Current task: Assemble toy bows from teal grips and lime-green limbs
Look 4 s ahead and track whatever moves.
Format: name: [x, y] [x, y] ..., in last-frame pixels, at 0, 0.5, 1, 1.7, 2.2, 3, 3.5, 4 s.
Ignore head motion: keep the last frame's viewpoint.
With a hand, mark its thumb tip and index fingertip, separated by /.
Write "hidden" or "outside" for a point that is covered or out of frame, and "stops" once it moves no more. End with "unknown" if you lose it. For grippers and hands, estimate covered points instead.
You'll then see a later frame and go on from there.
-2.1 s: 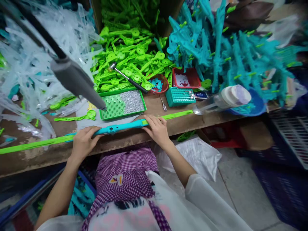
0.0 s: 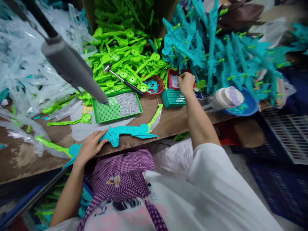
right hand: [180, 77]/[179, 77] [150, 113]/[153, 116] unknown

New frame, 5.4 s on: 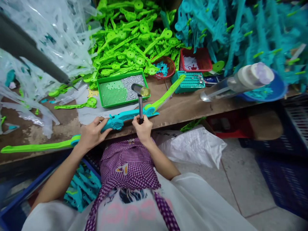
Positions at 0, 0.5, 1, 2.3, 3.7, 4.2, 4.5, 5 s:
teal toy bow with lime-green limbs: [116, 121] [117, 122] [118, 127] [121, 128] [129, 114] [128, 116] [128, 118] [127, 119]
small hammer with black handle: [141, 105] [140, 104] [162, 114] hidden [138, 136] [109, 130] [104, 131] [95, 134]
left hand: [110, 128]/[109, 119] [111, 129]/[110, 120] [108, 132]/[115, 125] [118, 138]/[125, 127] [96, 139]/[91, 131] [73, 150]/[70, 146] stops
right hand: [135, 117]/[135, 119] [135, 117]/[136, 118] [159, 128]/[157, 126] unknown

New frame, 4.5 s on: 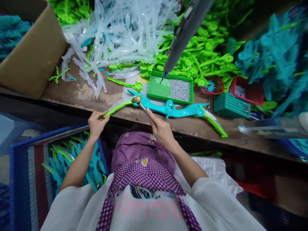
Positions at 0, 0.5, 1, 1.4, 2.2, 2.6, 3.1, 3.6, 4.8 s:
teal toy bow with lime-green limbs: [169, 110] [170, 110] [170, 109] [169, 107] [176, 100] [176, 99] [178, 99] [180, 109] [179, 113]
small hammer with black handle: [145, 111] [136, 110] [115, 92] [122, 92] [135, 84] stops
left hand: [109, 115]/[107, 112] [109, 115]/[107, 112] [109, 115]/[107, 112] [111, 117]/[107, 112] [102, 91]/[100, 92] [125, 94]/[117, 94] [128, 91]/[114, 89] [125, 107]/[113, 105] [116, 82]/[118, 87]
right hand: [150, 120]/[145, 109] [140, 119]/[135, 108] [120, 101]/[115, 90] [129, 99]/[122, 91] [152, 105]/[154, 102] [152, 105]/[155, 102] [197, 98]/[197, 88] [246, 110]/[242, 111] [247, 115]/[248, 114]

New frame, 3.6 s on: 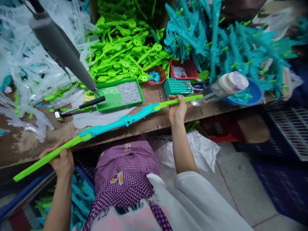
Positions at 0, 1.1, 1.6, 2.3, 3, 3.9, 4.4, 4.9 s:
teal toy bow with lime-green limbs: [126, 121] [123, 127] [119, 122] [120, 121] [121, 121] [59, 227] [75, 230] [69, 226]
left hand: [69, 145]/[55, 150] [36, 131]/[48, 131] unknown
right hand: [179, 97]/[178, 97] [180, 102]/[181, 100] [180, 104]/[172, 106] [152, 117]/[149, 112] [158, 120]/[158, 116] [111, 160]/[99, 178] [97, 172]/[92, 172] [100, 169]/[92, 172]

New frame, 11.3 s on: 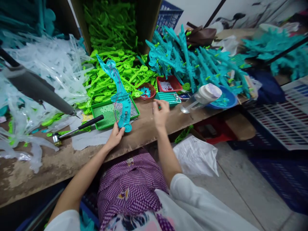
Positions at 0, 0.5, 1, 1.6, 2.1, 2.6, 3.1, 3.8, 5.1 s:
teal grip half with wires and LEDs: [121, 96] [122, 95] [121, 96] [120, 97] [151, 121] [118, 133] [119, 133] [120, 133] [116, 136]
left hand: [125, 126]/[123, 121] [125, 125]/[123, 123] [125, 125]/[123, 121] [124, 126]/[122, 120] [135, 167]/[135, 149] [110, 163]/[109, 157] [143, 145]/[142, 144] [142, 136]/[140, 141] [88, 143]/[85, 147]
right hand: [155, 99]/[152, 96] [171, 93]/[170, 93] [127, 113]/[125, 112] [126, 121]/[124, 113] [160, 130]/[158, 127] [140, 123]/[138, 121] [151, 153]/[149, 152] [144, 140]/[140, 137] [93, 131]/[92, 132]

